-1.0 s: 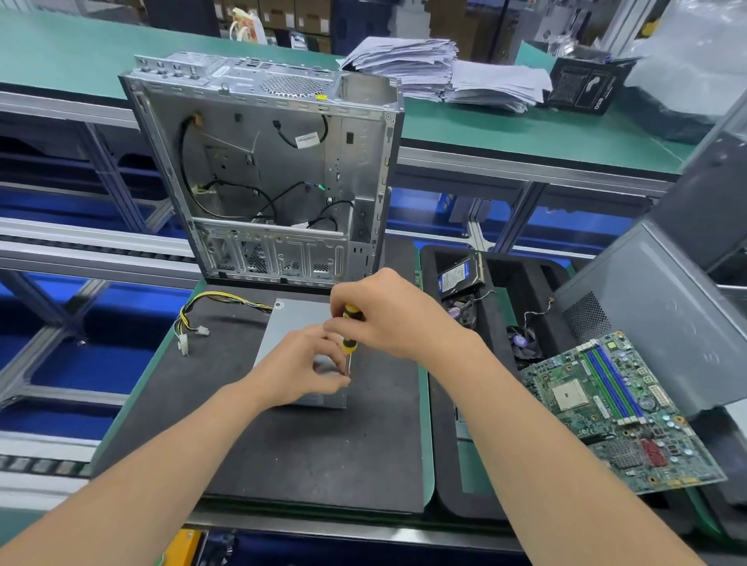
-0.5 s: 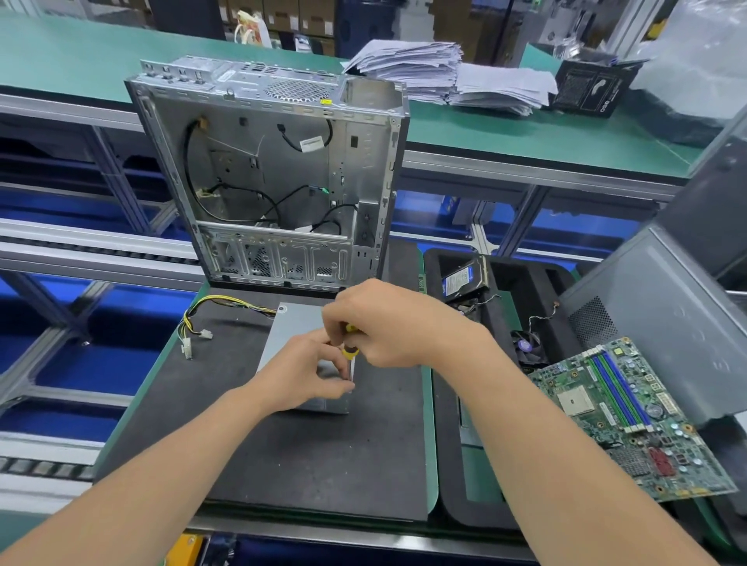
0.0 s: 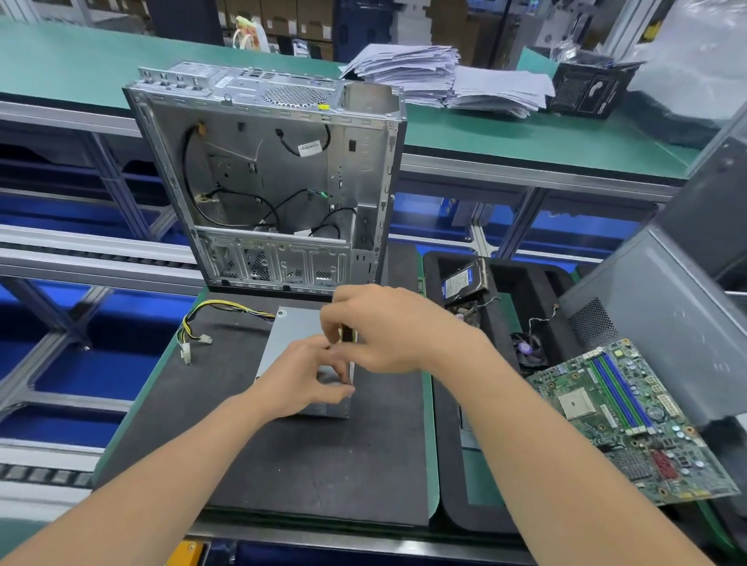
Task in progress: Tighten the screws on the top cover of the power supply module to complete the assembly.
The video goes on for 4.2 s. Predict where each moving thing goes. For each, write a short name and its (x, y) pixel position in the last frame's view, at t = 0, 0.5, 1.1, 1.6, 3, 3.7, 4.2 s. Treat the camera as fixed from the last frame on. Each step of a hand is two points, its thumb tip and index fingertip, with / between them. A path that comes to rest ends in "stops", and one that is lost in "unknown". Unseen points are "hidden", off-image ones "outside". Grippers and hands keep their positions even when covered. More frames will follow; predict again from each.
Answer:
yellow and black screwdriver: (348, 354) (354, 356) (347, 358) (349, 358) (348, 356) (344, 353) (356, 324)
left hand: (350, 391)/(345, 387) (350, 393)/(346, 389) (346, 392)/(347, 387) (345, 393)/(347, 386) (352, 392)/(345, 386) (351, 392)/(345, 386) (352, 385)/(351, 362)
right hand: (334, 344)/(345, 343) (327, 315)/(370, 321) (318, 324)/(360, 325) (345, 348)/(342, 343) (349, 340)/(335, 336) (333, 337)/(331, 329) (356, 302)/(359, 296)

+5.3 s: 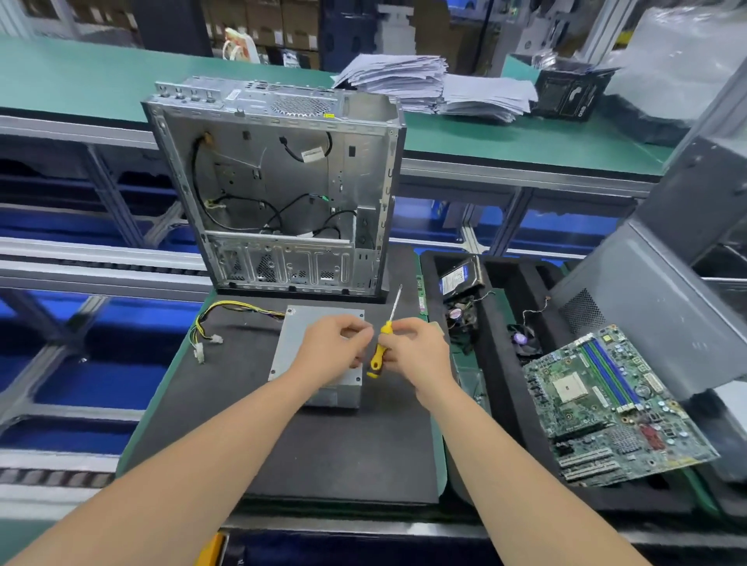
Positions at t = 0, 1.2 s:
yellow and black screwdriver: (386, 330) outside
left hand: (367, 331)/(371, 331) outside
right hand: (380, 341)/(383, 332) outside

